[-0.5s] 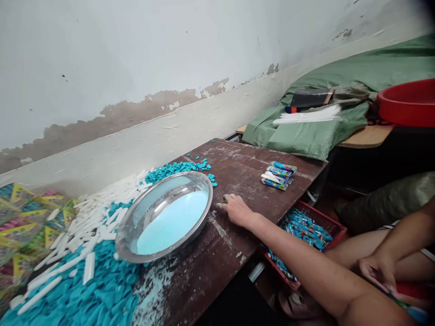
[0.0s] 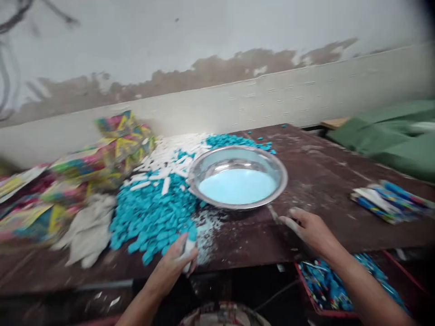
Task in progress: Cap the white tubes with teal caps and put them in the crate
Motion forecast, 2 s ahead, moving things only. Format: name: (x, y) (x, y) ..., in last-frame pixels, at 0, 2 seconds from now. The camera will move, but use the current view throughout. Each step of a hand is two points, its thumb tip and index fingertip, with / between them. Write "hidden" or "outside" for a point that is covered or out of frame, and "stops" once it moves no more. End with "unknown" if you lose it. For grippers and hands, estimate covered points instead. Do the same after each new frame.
right hand: (279, 220)/(284, 228) (165, 246)/(160, 241)

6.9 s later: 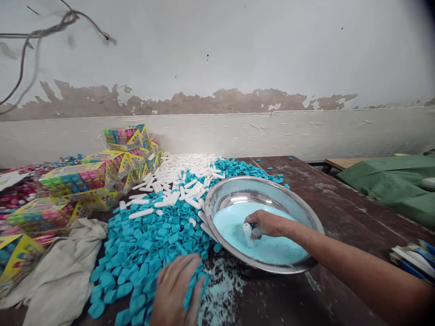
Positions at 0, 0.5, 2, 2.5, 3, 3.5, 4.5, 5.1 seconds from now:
bunch of white tubes: (248, 232) (256, 219) (153, 316) (154, 322) outside outside outside outside
teal cap: hidden hidden hidden hidden (198, 307) (208, 324) (178, 306) hidden
left hand: (211, 268)/(215, 250) (254, 228)/(253, 229) (158, 322)/(163, 324) outside outside outside (177, 325)/outside outside
right hand: (254, 237)/(252, 236) (274, 228)/(261, 224) (212, 292)/(206, 290) (201, 301)/(194, 296) (200, 305)/(203, 303) outside/(209, 325) (216, 301)/(209, 306) outside

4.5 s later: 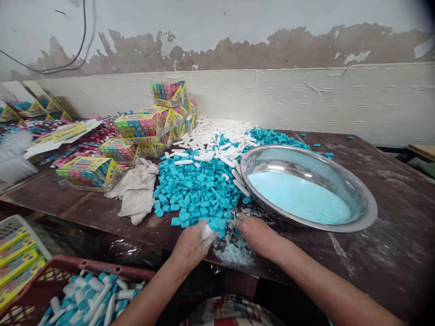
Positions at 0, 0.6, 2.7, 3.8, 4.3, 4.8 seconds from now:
bunch of white tubes: (207, 233) (226, 249) hidden hidden hidden hidden
bunch of white tubes: (241, 184) (241, 184) (245, 195) (292, 193) (271, 193) (278, 197)
left hand: (214, 234)/(209, 234) (233, 254)/(225, 249) (236, 192)/(238, 190) (214, 239)/(216, 223) (214, 232)/(218, 220) (215, 232)/(218, 221)
right hand: (244, 231)/(238, 233) (239, 243)/(240, 243) (261, 231)/(253, 230) (308, 194)/(298, 193) (277, 198)/(271, 202) (285, 195)/(281, 200)

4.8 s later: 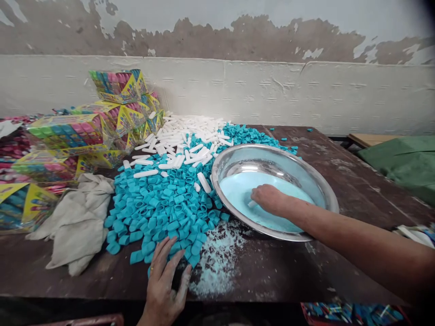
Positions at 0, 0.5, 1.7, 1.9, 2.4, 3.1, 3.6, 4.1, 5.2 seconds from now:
bunch of white tubes: (253, 203) (252, 198) (269, 192) (263, 193) (248, 194) (261, 203) (251, 209) (156, 263) (179, 273)
left hand: (184, 264)/(187, 253) (183, 264)/(186, 252) (264, 192)/(263, 192) (258, 192)/(260, 192) (246, 181)/(252, 177) (240, 199)/(246, 193) (254, 215)/(258, 203) (159, 263)/(164, 257) (180, 278)/(188, 257)
right hand: (259, 200)/(256, 206) (262, 197)/(256, 201) (275, 194)/(264, 191) (273, 198)/(259, 192) (250, 197)/(252, 197) (263, 211)/(260, 211) (261, 211)/(251, 204) (231, 235)/(216, 229) (214, 265)/(208, 264)

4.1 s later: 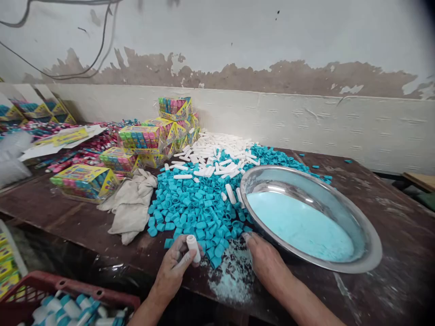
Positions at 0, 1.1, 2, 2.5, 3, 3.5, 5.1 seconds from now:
bunch of white tubes: (193, 248) (209, 264) (193, 261) (209, 273) (225, 279) (218, 265) hidden
teal cap: hidden (232, 255) (216, 255) (229, 261) (234, 275) (227, 258) hidden
left hand: (196, 248)/(198, 247) (211, 266)/(216, 254) (197, 262)/(201, 260) (212, 278)/(212, 281) (227, 288)/(220, 278) (217, 269)/(214, 264) outside
right hand: (255, 247)/(240, 238) (239, 268)/(233, 266) (215, 265)/(214, 263) (230, 262)/(230, 264) (234, 278)/(239, 277) (236, 263)/(238, 269) unknown

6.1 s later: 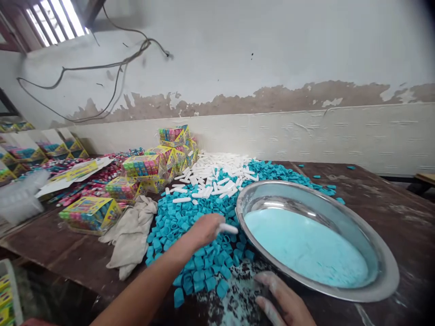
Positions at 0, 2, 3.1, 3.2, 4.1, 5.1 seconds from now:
bunch of white tubes: (226, 228) (273, 241) (276, 226) (275, 222) (198, 259) (195, 292)
left hand: (221, 231)/(223, 231) (196, 286)/(195, 267) (278, 227)/(274, 226) (277, 223)/(275, 223) (203, 257)/(205, 259) (197, 291)/(201, 292)
right hand: (257, 296)/(247, 268) (284, 247)/(279, 248) (286, 236)/(281, 236) (288, 232)/(276, 226) (291, 217)/(286, 213) (239, 295)/(237, 298)

